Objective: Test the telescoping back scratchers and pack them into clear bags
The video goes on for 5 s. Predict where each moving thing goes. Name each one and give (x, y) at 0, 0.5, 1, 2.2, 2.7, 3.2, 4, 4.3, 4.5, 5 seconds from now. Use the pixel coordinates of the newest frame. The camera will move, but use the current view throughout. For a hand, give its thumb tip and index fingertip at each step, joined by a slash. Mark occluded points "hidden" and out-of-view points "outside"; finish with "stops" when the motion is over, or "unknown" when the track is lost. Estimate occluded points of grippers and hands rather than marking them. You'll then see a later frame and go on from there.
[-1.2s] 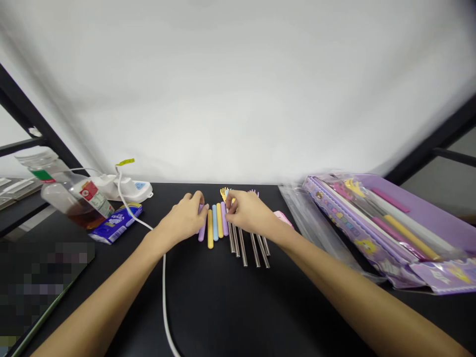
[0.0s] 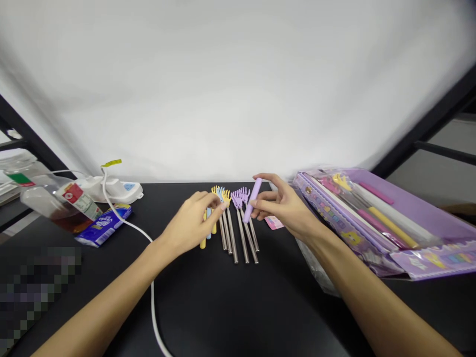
purple-claw telescoping back scratcher: (251, 224) (251, 218) (266, 197) (279, 195) (270, 196) (263, 202) (262, 195) (284, 186) (307, 188) (276, 186)
purple handle grip: (252, 200) (217, 196) (227, 206) (239, 207) (240, 202) (233, 212) (189, 205) (175, 202) (184, 206) (167, 185)
left hand: (226, 206)/(222, 206) (214, 201)/(213, 203) (224, 212)/(230, 202) (233, 214)/(241, 204) (239, 207)/(242, 203) (249, 210)/(251, 209) (233, 205)/(230, 200) (227, 197)/(223, 194) (234, 200)/(230, 197) (228, 188)/(237, 185)
right hand: (249, 202)/(253, 181) (256, 222)/(256, 215) (263, 206)/(261, 186) (273, 179)/(272, 185) (291, 188)/(289, 190) (280, 195)/(278, 197) (287, 177)/(288, 186) (344, 157)/(329, 177) (314, 165)/(305, 185) (355, 160)/(319, 186)

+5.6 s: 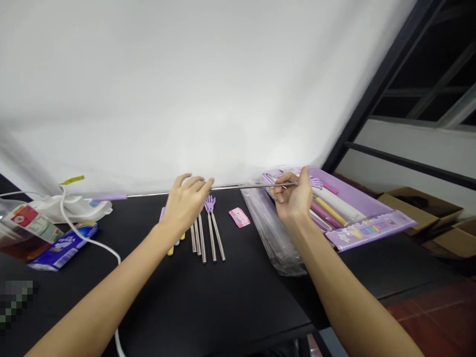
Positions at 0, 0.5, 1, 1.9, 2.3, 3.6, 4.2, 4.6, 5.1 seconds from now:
purple-claw telescoping back scratcher: (223, 187) (237, 185) (244, 185) (249, 189) (229, 189) (242, 168) (230, 170) (238, 167) (225, 183)
purple handle grip: (109, 197) (129, 190) (137, 189) (228, 192) (212, 194) hidden hidden hidden hidden
left hand: (202, 188)/(210, 181) (203, 187)/(208, 185) (186, 188)/(183, 187) (227, 196)/(223, 192) (224, 195)/(223, 195) (179, 174)/(177, 179) (187, 177)/(187, 179) (148, 174)/(149, 179) (218, 188)/(213, 191)
right hand: (319, 159)/(290, 183) (345, 157)/(313, 179) (336, 163)/(310, 178) (279, 165)/(255, 188) (247, 175)/(246, 185) (309, 156)/(309, 169) (276, 158)/(282, 163) unknown

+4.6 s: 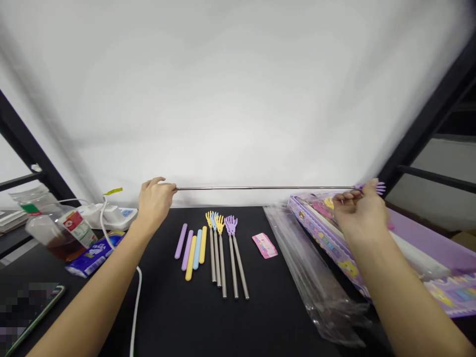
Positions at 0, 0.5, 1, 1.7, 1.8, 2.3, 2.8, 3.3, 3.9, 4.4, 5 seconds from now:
purple-claw telescoping back scratcher: (264, 187) (252, 206) (257, 209) (252, 223) (255, 228) (251, 227) (249, 229) (272, 222) (263, 222) (255, 235) (247, 227)
purple handle grip: hidden hidden hidden (214, 250) (216, 250) (229, 252) (239, 260) (285, 250) (284, 242) hidden hidden
clear plastic bag: (306, 272) (306, 272) (306, 272) (306, 272) (306, 272) (306, 268) (224, 256) (193, 208) (191, 208) (195, 208) (209, 216)
left hand: (175, 189)/(175, 194) (243, 210)/(238, 213) (258, 210)/(257, 225) (258, 227)/(253, 233) (261, 231)/(256, 236) (265, 228)/(258, 236) (264, 224)/(264, 231) (224, 211)/(220, 184) (223, 211)/(220, 188) (226, 207)/(223, 193) (240, 216)/(237, 199)

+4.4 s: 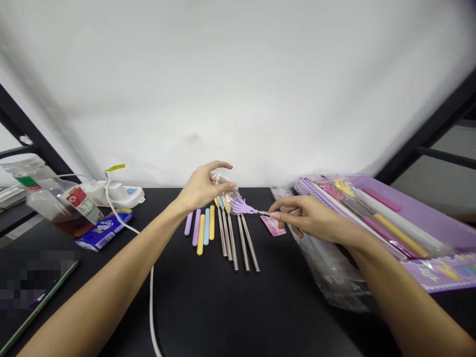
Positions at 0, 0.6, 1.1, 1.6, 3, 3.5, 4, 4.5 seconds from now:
purple-claw telescoping back scratcher: (266, 213) (260, 204) (241, 190) (246, 182) (249, 233) (263, 278) stops
purple handle grip: hidden hidden (261, 206) (255, 197) (255, 254) (271, 313) (274, 317) (273, 318)
clear plastic bag: (217, 178) (236, 187) (233, 180) (249, 184) (255, 233) (279, 278) stops
pink label card: (273, 225) (273, 225) (273, 225) (273, 225) (273, 225) (272, 221) (272, 220) (278, 202)
left hand: (238, 185)/(234, 170) (253, 193)/(249, 176) (249, 190)/(246, 176) (265, 208)/(267, 209) (240, 186)/(233, 163) (261, 215)/(253, 179) (263, 220)/(263, 181) (261, 220)/(260, 180)
right hand: (269, 216)/(269, 220) (263, 205)/(273, 208) (274, 226)/(265, 212) (260, 223)/(273, 207) (272, 267)/(280, 267) (270, 229)/(277, 217) (275, 224)/(277, 214) (277, 210)/(280, 208)

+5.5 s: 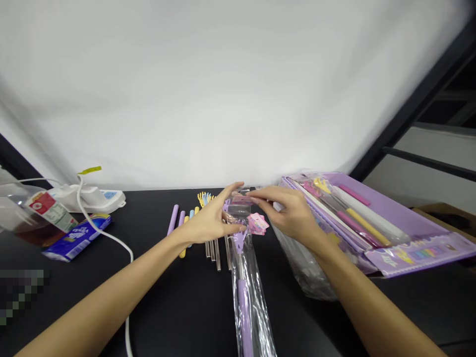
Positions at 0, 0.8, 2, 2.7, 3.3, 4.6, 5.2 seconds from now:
purple-claw telescoping back scratcher: (242, 283) (241, 292) (242, 287) (243, 288) (243, 290) (245, 284) (336, 207)
purple handle grip: (245, 317) (241, 323) (243, 319) (243, 320) (243, 323) (247, 317) (359, 239)
clear plastic bag: (247, 280) (246, 287) (247, 283) (247, 284) (247, 286) (251, 282) (336, 205)
pink label card: (242, 197) (247, 198) (249, 199) (252, 203) (250, 205) (243, 200) (277, 150)
left hand: (249, 228)/(246, 183) (253, 238)/(253, 184) (252, 230)/(257, 204) (253, 230)/(258, 209) (257, 233)/(261, 216) (253, 221)/(245, 202) (302, 162)/(282, 150)
right hand: (257, 198)/(247, 197) (256, 193)/(253, 193) (258, 194)/(255, 194) (255, 203)/(252, 192) (253, 199)/(249, 199) (253, 219)/(252, 211) (339, 207)/(328, 191)

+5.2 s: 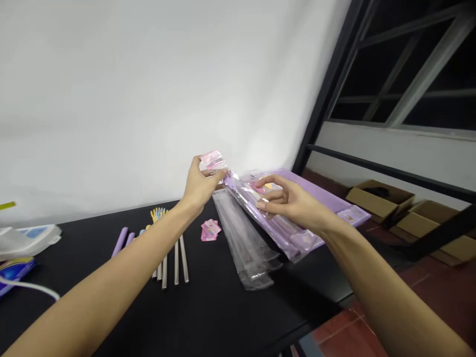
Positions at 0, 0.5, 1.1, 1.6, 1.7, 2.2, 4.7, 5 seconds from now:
purple-claw telescoping back scratcher: (257, 206) (277, 194) (271, 204) stops
clear plastic bag: (257, 204) (277, 192) (271, 204) stops
pink label card: (213, 161) (257, 158) (250, 177) stops
left hand: (231, 170)/(216, 161) (258, 175)/(253, 168) (239, 181)/(243, 191) (181, 214)/(188, 215) (177, 218)/(185, 218) (168, 272)/(179, 262) (136, 231)/(142, 255) (121, 239)/(125, 239)
right hand: (256, 206)/(254, 192) (280, 195)/(278, 188) (244, 215)/(263, 223) (180, 274)/(202, 271) (175, 284)/(196, 279) (171, 331)/(195, 334) (166, 294)/(160, 312) (189, 243)/(181, 242)

